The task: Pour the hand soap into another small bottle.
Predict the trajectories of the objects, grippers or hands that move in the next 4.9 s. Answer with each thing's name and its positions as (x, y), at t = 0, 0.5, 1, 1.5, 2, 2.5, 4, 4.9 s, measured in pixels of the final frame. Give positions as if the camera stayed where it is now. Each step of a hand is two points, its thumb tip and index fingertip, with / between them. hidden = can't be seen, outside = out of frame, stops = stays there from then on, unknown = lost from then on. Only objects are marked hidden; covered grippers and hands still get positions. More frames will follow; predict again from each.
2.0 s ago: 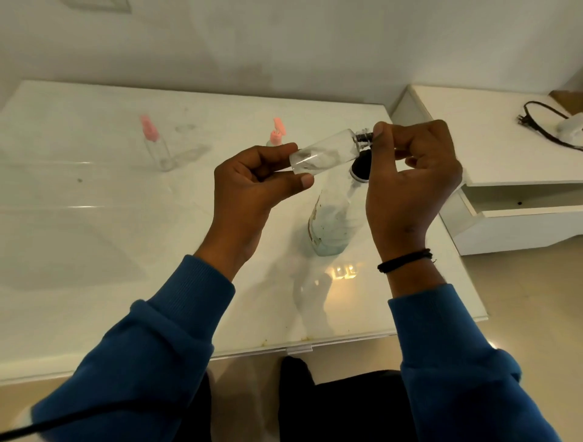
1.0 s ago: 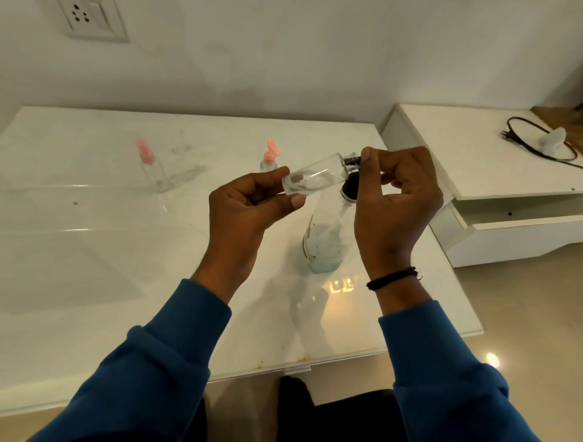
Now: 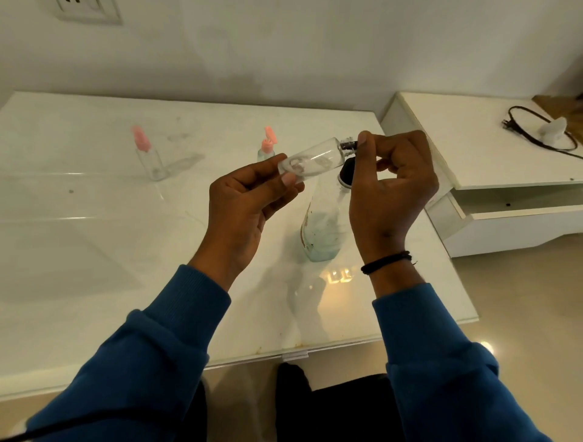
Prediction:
left hand: (290, 177)/(289, 157) (285, 169)/(290, 161) (283, 167)/(292, 167) (281, 166)/(290, 167) (285, 161)/(291, 156) (291, 166)/(295, 156) (287, 163)/(293, 155) (286, 163)/(293, 158)
right hand: (368, 136)/(363, 155) (372, 133)/(367, 152) (368, 138)/(364, 158) (369, 136)/(365, 155) (373, 118)/(376, 142) (375, 129)/(375, 102) (369, 140)/(358, 148) (366, 142)/(358, 151)

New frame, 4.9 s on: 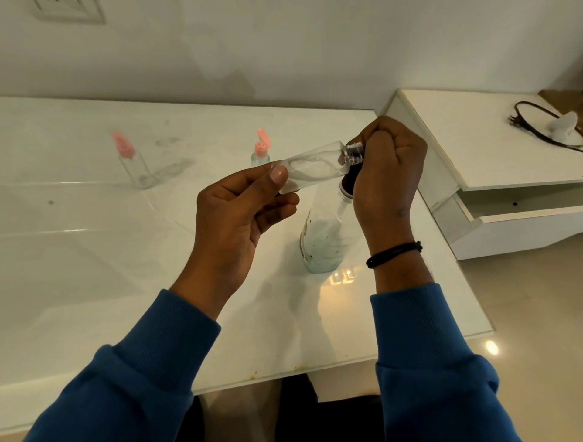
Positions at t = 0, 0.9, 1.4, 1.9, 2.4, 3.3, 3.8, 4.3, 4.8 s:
right hand: (368, 146)/(359, 155) (372, 142)/(359, 149) (373, 138)/(355, 147) (370, 144)/(355, 149) (378, 135)/(359, 144) (373, 141)/(354, 151) (379, 140)/(359, 150) (373, 144)/(355, 154) (379, 138)/(357, 148)

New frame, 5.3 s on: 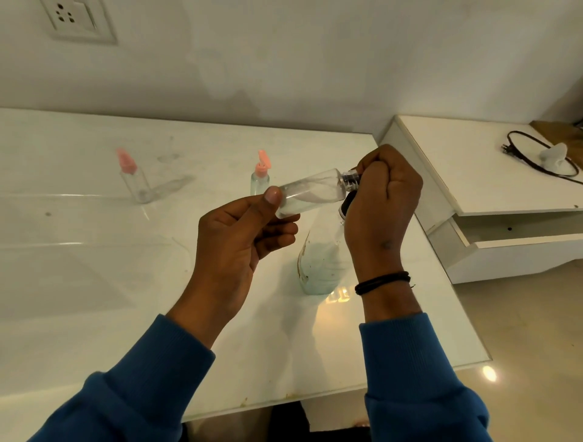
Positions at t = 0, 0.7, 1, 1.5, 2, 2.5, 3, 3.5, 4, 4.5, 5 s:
left hand: (273, 192)/(288, 197) (274, 192)/(286, 196) (277, 194)/(288, 196) (274, 193)/(288, 198) (275, 193)/(288, 196) (275, 194)/(287, 195) (275, 195)/(288, 192) (274, 196)/(286, 191) (278, 198)/(286, 189) (280, 205)/(283, 186) (274, 201)/(279, 183)

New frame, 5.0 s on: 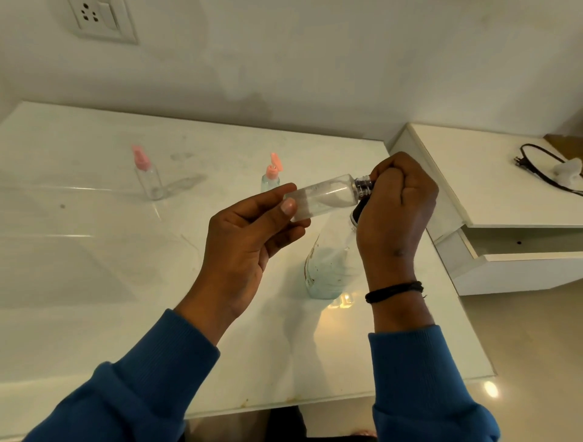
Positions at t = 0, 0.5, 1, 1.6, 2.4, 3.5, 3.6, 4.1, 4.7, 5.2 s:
left hand: (287, 203)/(292, 186) (289, 203)/(293, 182) (288, 207)/(290, 186) (290, 211)/(288, 187) (287, 207)/(292, 189) (287, 206)/(296, 197) (286, 206)/(295, 196) (285, 207)/(295, 197) (282, 202)/(290, 193) (284, 201)/(294, 190)

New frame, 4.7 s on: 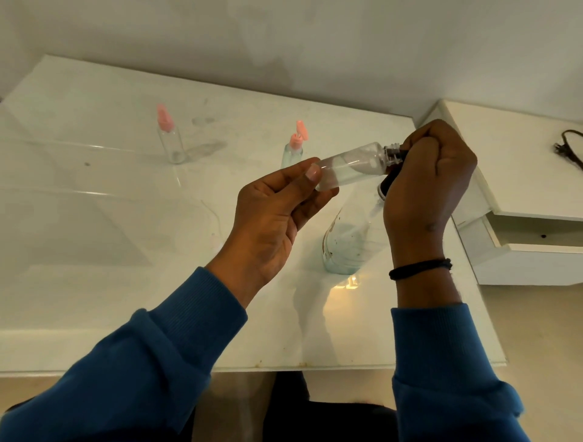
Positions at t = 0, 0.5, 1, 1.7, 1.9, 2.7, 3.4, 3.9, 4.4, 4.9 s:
left hand: (312, 168)/(319, 160) (314, 167)/(324, 158) (313, 170)/(322, 161) (316, 169)/(328, 163) (315, 170)/(326, 163) (316, 174)/(328, 171) (319, 179)/(332, 177) stops

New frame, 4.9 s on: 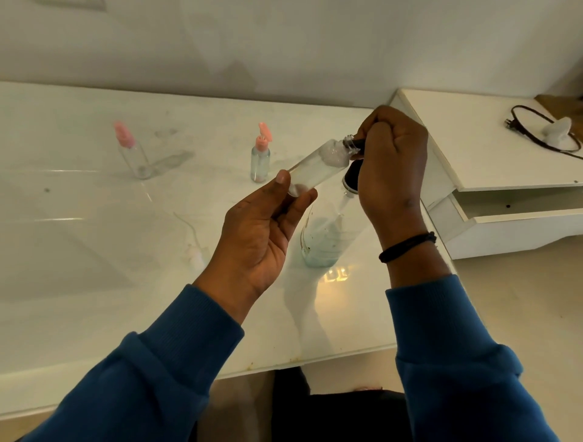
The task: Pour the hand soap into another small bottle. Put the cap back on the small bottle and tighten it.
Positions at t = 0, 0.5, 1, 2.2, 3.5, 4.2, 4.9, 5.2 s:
small clear plastic bottle: (321, 165) (319, 166) (317, 165) (291, 149) (276, 154) (218, 147) (226, 154) (226, 152)
left hand: (284, 177)/(296, 175) (283, 179)/(296, 177) (282, 180)/(297, 180) (272, 172)/(293, 171) (278, 171)/(262, 146) (230, 155)/(212, 130) (236, 160)/(217, 136) (233, 158)/(216, 135)
right hand: (376, 136)/(358, 144) (373, 138)/(355, 145) (380, 135)/(362, 140) (294, 106)/(318, 117) (260, 128)/(287, 142) (219, 270)/(185, 258) (223, 260)/(198, 247) (223, 256)/(214, 251)

